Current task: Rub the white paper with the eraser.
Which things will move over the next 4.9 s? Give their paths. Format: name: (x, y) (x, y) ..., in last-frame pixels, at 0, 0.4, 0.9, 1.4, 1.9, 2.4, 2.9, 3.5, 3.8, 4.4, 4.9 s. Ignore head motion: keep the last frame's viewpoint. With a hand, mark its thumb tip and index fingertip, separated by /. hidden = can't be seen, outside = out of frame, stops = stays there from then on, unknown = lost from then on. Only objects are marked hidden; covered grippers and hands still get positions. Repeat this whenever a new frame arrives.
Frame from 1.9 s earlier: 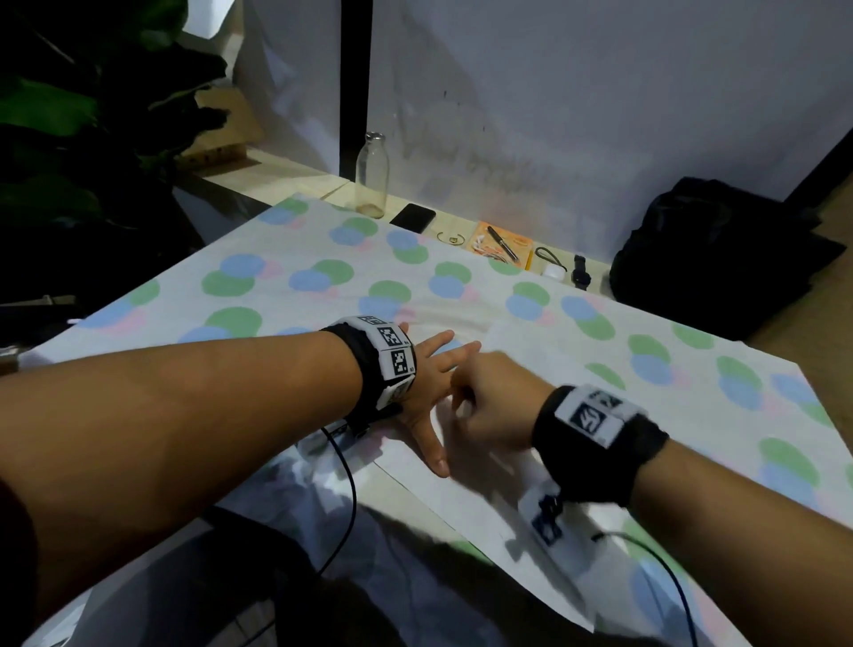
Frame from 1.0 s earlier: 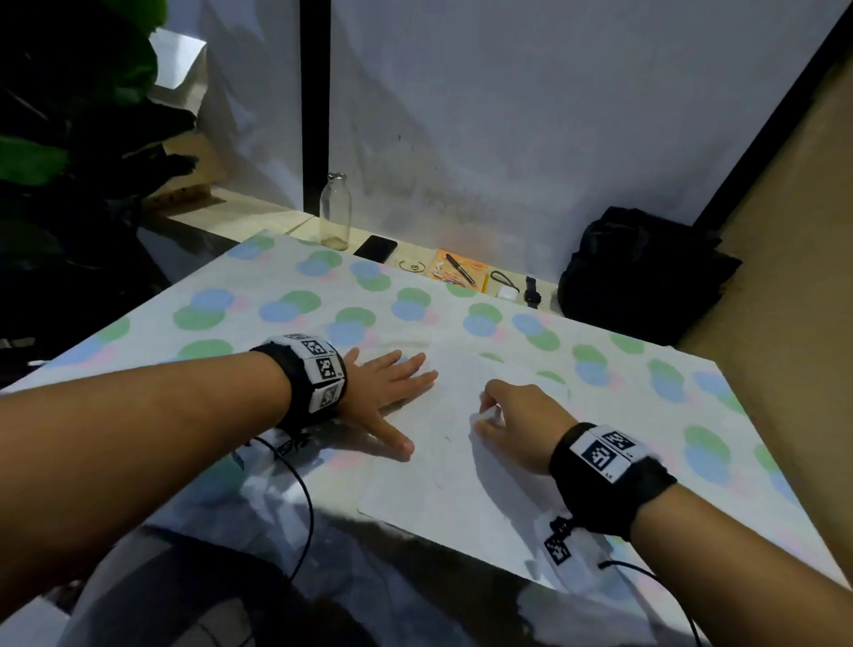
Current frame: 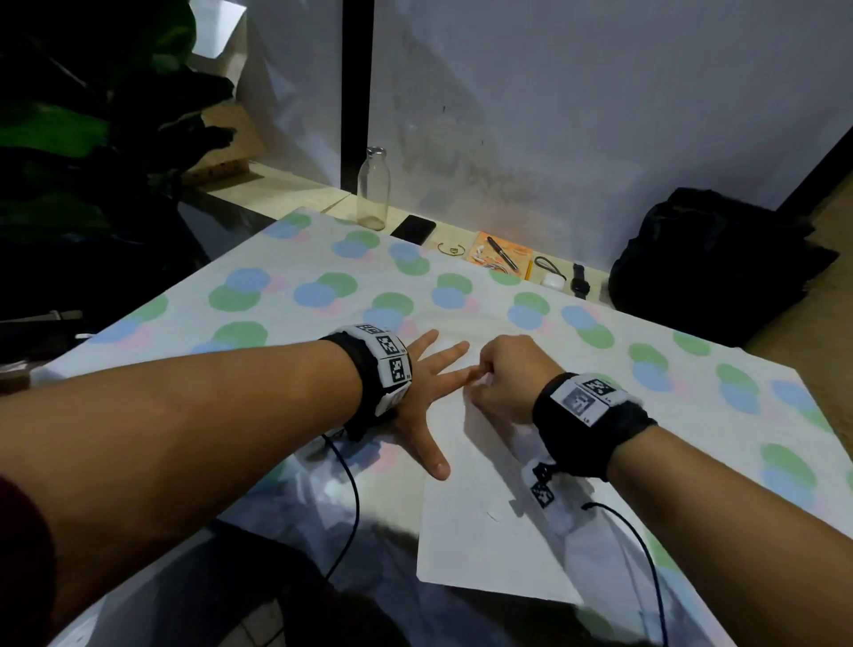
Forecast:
small white eraser: hidden hidden hidden hidden hidden hidden hidden (480, 393) (548, 348) (598, 429) (617, 479)
left hand: (442, 476)/(477, 365) (441, 475)/(473, 366) (444, 474)/(477, 369) (440, 472)/(471, 374) (443, 473)/(476, 364) (444, 473)/(477, 362) (443, 472)/(477, 364) (446, 472)/(476, 360) (446, 471)/(477, 359) (465, 461)/(435, 368) (556, 596)/(529, 455)
right hand: (475, 379)/(490, 389) (469, 382)/(483, 385) (459, 410)/(474, 419) (456, 401)/(466, 407) (468, 385)/(475, 385) (472, 378)/(477, 381) (468, 391)/(484, 399) (474, 400)/(485, 399) (530, 355)/(550, 361) (586, 431)/(601, 437) (602, 480)/(613, 488)

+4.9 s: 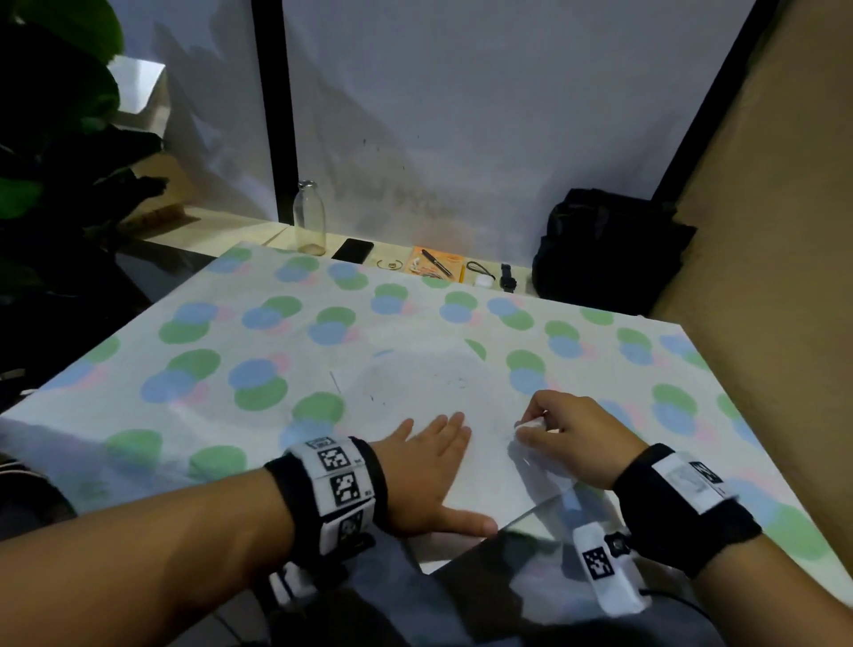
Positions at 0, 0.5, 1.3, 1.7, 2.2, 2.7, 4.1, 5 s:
white paper sheet: (435, 415) (459, 430) (452, 417) (446, 418) (419, 410) (405, 406) stops
small white eraser: (530, 426) (520, 442) (506, 432) (502, 390) (444, 385) (406, 397) hidden hidden
left hand: (489, 524)/(463, 422) (468, 480)/(451, 403) (428, 439)/(414, 379) (369, 424)/(382, 377) (390, 439)/(411, 355) (393, 454)/(417, 368) stops
right hand: (519, 429)/(529, 434) (509, 450)/(523, 446) (494, 439)/(507, 439) (483, 401)/(489, 401) (437, 393)/(439, 385) (402, 404)/(408, 401) (402, 398)/(412, 396) (402, 397)/(414, 398)

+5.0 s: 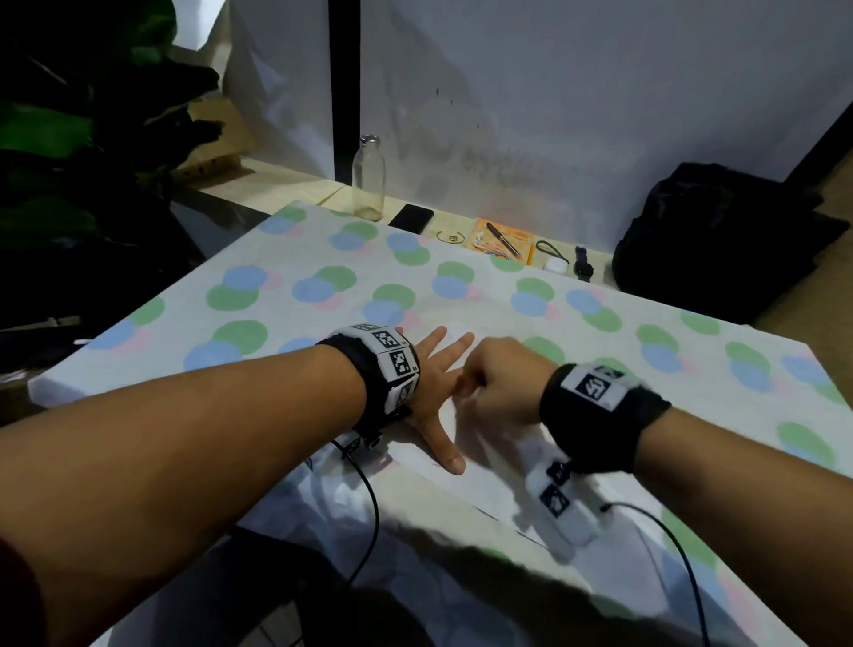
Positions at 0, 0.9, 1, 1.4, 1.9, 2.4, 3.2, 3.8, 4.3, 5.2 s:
white paper sheet: (488, 439) (488, 439) (488, 439) (530, 446) (536, 461) (543, 444) (554, 453) (535, 431) (528, 450) (534, 433)
small white eraser: hidden hidden hidden (610, 457) (593, 430) (600, 433) (594, 433) (592, 440) (584, 436) (583, 436)
left hand: (455, 468)/(480, 368) (457, 469)/(486, 354) (459, 468)/(485, 355) (471, 467)/(475, 354) (467, 471)/(433, 365) (536, 471)/(490, 365) (553, 518)/(528, 407) (587, 550)/(558, 431) (509, 559)/(472, 419) (542, 555)/(555, 454)
right hand: (467, 402)/(481, 406) (495, 360)/(518, 364) (530, 367)/(551, 373) (593, 459)/(607, 465) (584, 432)/(585, 433) (586, 437)/(601, 444) (584, 439)/(594, 440) (581, 446)/(588, 440) (574, 443)/(582, 439) (571, 441)/(581, 437)

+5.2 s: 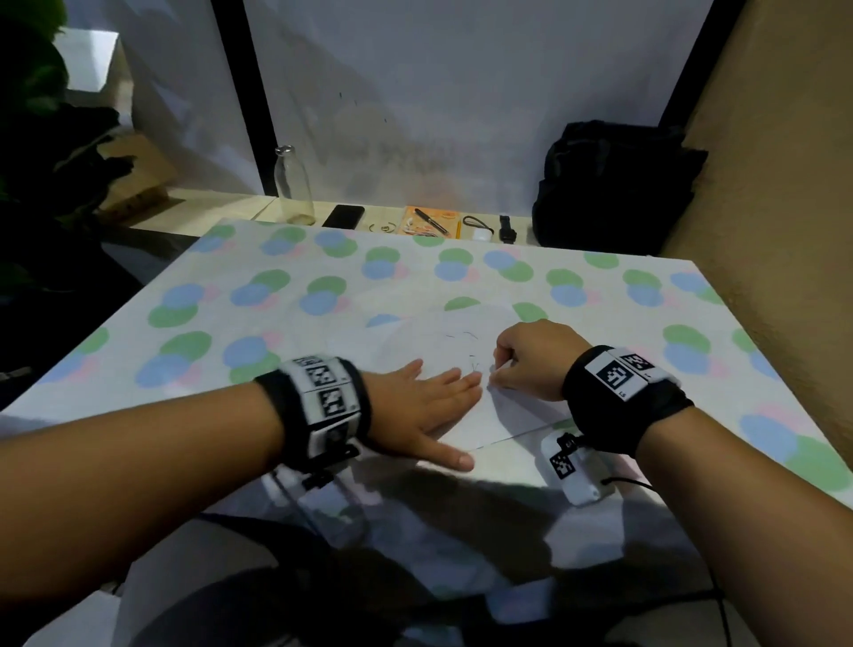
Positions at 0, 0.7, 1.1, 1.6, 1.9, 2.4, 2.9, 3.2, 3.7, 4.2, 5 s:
white paper sheet: (450, 371) (433, 398) (407, 398) (383, 409) stops
small white eraser: (500, 368) (495, 351) (438, 356) (388, 378) (399, 403) (388, 370) (386, 368) (390, 379) (398, 398) (407, 399) (418, 391)
left hand: (466, 463)/(477, 387) (360, 436)/(372, 381) (375, 428)/(395, 340) (389, 447)/(405, 358) (388, 447)/(409, 352) (390, 448)/(403, 356) (391, 449)/(401, 363) (389, 449)/(401, 370) (388, 448)/(404, 353) (388, 450)/(403, 344) (389, 449)/(403, 342)
right hand: (490, 375)/(499, 370) (489, 359)/(498, 354) (430, 366)/(433, 355) (390, 384)/(385, 381) (392, 413)/(397, 406) (386, 382)/(392, 376) (382, 382)/(391, 379) (381, 394)/(388, 387) (391, 401)/(398, 394) (403, 410)/(410, 398) (414, 406)/(420, 396)

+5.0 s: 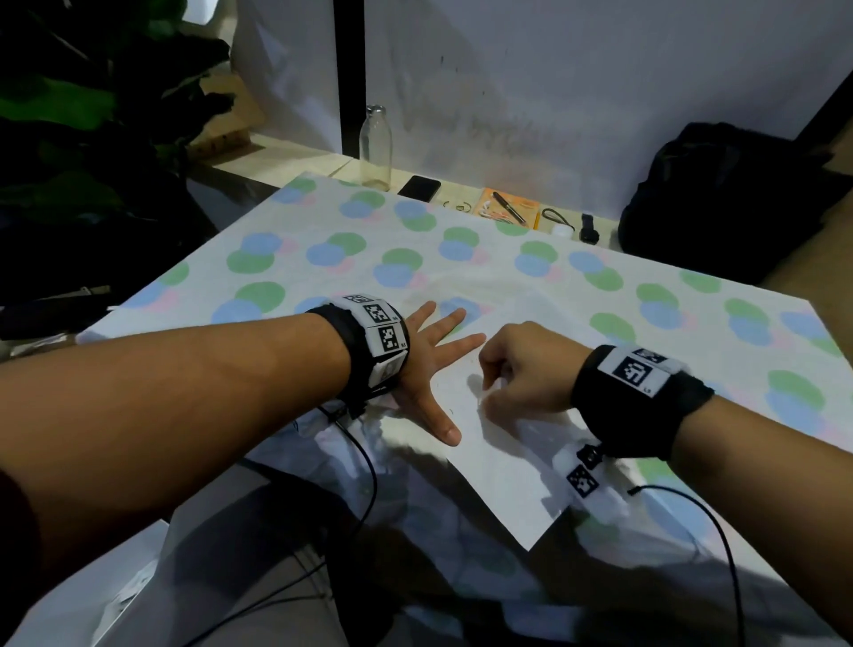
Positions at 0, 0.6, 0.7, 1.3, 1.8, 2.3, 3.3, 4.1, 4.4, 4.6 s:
white paper sheet: (500, 419) (500, 419) (500, 419) (500, 419) (500, 419) (518, 383) (537, 388) (528, 402) (503, 400) (508, 403)
small white eraser: (492, 387) hidden hidden hidden (566, 346) (559, 359) (562, 362) (552, 359) stops
left hand: (452, 441)/(477, 331) (453, 440)/(476, 335) (452, 439)/(475, 337) (451, 438)/(474, 336) (457, 439)/(479, 333) (461, 386)/(448, 327) (562, 479)/(541, 369) (511, 428)/(503, 350) (480, 375)/(473, 305) (502, 437)/(509, 362)
right hand: (484, 402)/(494, 393) (466, 364)/(477, 360) (462, 388)/(471, 383) (464, 373)/(477, 371) (557, 350)/(566, 351) (552, 357)/(559, 362) (551, 363)/(562, 365) (546, 361)/(550, 359) stops

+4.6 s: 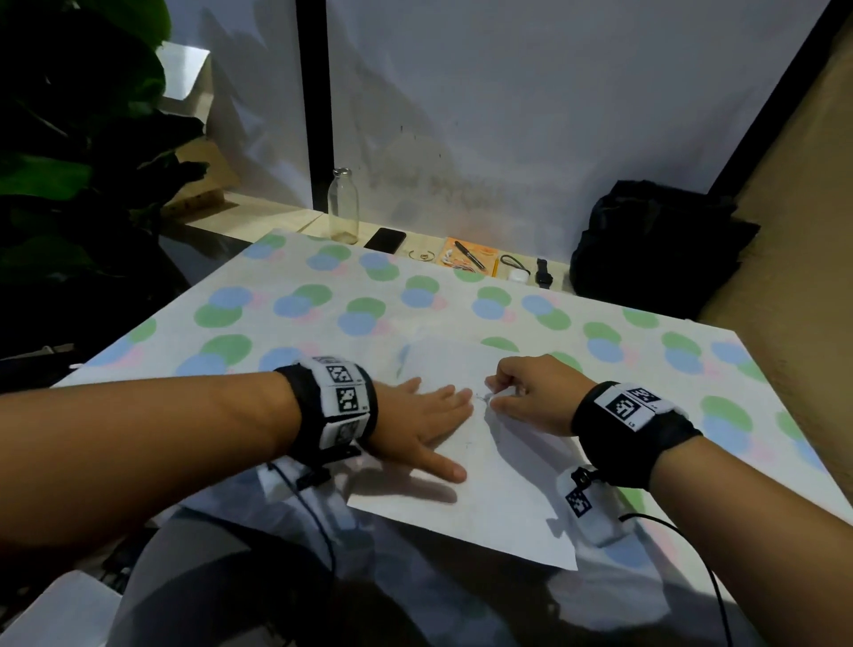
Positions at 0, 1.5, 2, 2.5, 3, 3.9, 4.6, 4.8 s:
small white eraser: (500, 395) (515, 368) (491, 379) (465, 391) (427, 388) (420, 409) (435, 394) (420, 415)
left hand: (458, 475)/(466, 402) (514, 428)/(498, 377) (429, 405)/(461, 355) (413, 461)/(438, 367) (406, 465)/(434, 374) (409, 466)/(434, 382) (409, 466)/(435, 367) (407, 465)/(433, 382)
right hand: (493, 397)/(499, 393) (508, 372)/(523, 374) (508, 373)/(520, 377) (461, 398)/(461, 391) (422, 390)/(428, 390) (415, 417)/(425, 415) (428, 398)/(442, 399) (413, 416)/(422, 420)

